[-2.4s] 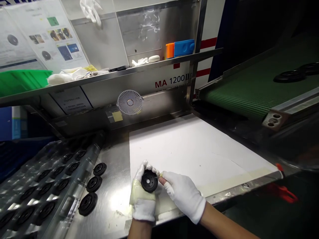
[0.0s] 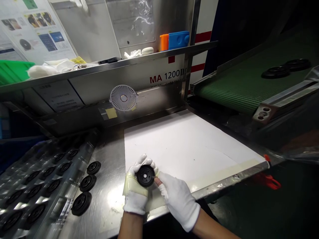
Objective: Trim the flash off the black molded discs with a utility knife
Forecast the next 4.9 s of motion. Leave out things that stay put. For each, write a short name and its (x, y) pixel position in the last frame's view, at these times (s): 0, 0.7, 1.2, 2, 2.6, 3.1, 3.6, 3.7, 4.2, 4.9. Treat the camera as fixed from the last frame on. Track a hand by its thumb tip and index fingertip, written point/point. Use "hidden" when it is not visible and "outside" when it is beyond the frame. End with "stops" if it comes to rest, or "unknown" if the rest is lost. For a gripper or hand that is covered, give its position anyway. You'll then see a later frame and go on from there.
black molded disc: (146, 175) (145, 175) (145, 175) (145, 178) (145, 177) (145, 177) (146, 177) (146, 176) (148, 174) (163, 178)
utility knife: (157, 177) (157, 175) (155, 181) (157, 178) (158, 178) (156, 179) (156, 182) (158, 179) (171, 176) (185, 171)
left hand: (143, 164)/(144, 156) (143, 163)/(144, 156) (142, 164)/(142, 157) (141, 167)/(142, 159) (141, 164)/(141, 158) (140, 164)/(140, 156) (140, 167)/(142, 157) (140, 165)/(141, 159) (145, 163)/(144, 158) (158, 163)/(159, 156)
right hand: (157, 178)/(157, 184) (158, 178)/(158, 182) (156, 182)/(157, 188) (159, 181)/(159, 185) (159, 181)/(159, 186) (158, 182)/(158, 186) (157, 184)/(158, 190) (160, 181)/(159, 189) (170, 175)/(170, 188) (176, 169)/(179, 174)

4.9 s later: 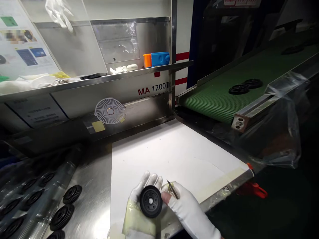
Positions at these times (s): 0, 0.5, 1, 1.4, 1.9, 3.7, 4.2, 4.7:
black molded disc: (151, 201) (152, 202) (140, 199) (141, 203) (136, 218) stops
utility knife: (173, 190) (192, 172) (190, 185) (190, 184) (166, 196) (167, 200) (166, 199) (162, 197)
left hand: (145, 183)/(146, 174) (142, 190)/(146, 175) (130, 184)/(140, 180) (133, 190)/(144, 185) (129, 195)/(149, 210) (126, 198)/(145, 213) (125, 200)/(141, 223) (125, 199)/(145, 211)
right hand: (163, 189)/(167, 195) (178, 167)/(178, 169) (185, 174)/(179, 164) (170, 184)/(172, 189) (142, 206)/(149, 227) (140, 207)/(149, 232) stops

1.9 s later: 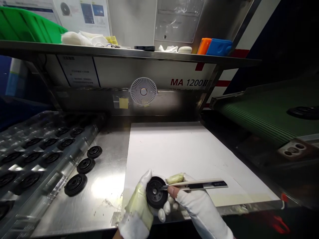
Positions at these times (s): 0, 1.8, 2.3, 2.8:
left hand: (152, 171)/(170, 191) (150, 172)/(167, 191) (149, 173)/(164, 198) (149, 173)/(167, 190)

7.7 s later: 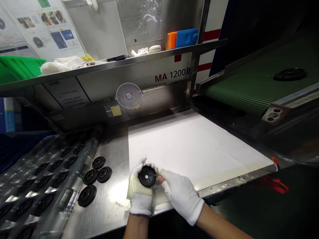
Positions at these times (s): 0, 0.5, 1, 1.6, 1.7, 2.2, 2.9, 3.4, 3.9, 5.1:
utility knife: (159, 175) (154, 183) (153, 184) (153, 182) (154, 181) (157, 178) (155, 183) stops
left hand: (144, 164)/(144, 159) (142, 164)/(140, 163) (140, 164)/(137, 161) (141, 161)/(139, 161) (141, 163)/(140, 157) (143, 161)/(143, 162) (143, 163)/(141, 164) (142, 165)/(140, 161) (144, 166)/(143, 163) (141, 166)/(138, 162)
right hand: (160, 177)/(160, 180) (155, 182)/(156, 189) (154, 184)/(155, 191) (155, 183)/(156, 189) (156, 182)/(157, 187) (158, 180)/(156, 182) (157, 184)/(157, 190) (158, 186)/(158, 192) stops

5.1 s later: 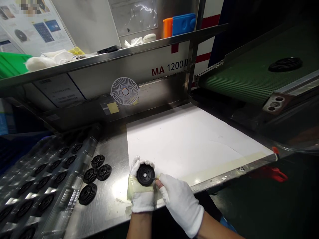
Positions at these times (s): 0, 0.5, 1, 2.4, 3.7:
black molded disc: (146, 175) (146, 177) (145, 177) (146, 175) (157, 174)
utility knife: (157, 179) (158, 175) (156, 182) (159, 174) (200, 187)
left hand: (141, 162)/(137, 158) (141, 166)/(141, 159) (140, 164)/(140, 161) (143, 162)/(143, 160) (148, 156)/(153, 153)
right hand: (160, 180)/(160, 187) (161, 178)/(159, 182) (159, 182)/(160, 189) (161, 176)/(163, 184) (185, 189)/(192, 194)

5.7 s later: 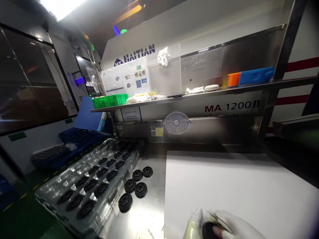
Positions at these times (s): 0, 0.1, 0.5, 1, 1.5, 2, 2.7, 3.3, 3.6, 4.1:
black molded disc: hidden (206, 231) (198, 215) (208, 217) (208, 222) (206, 217) (203, 218) stops
utility knife: hidden hidden (217, 234) (210, 237) (213, 232) (208, 235) outside (204, 238) (211, 236) (207, 237)

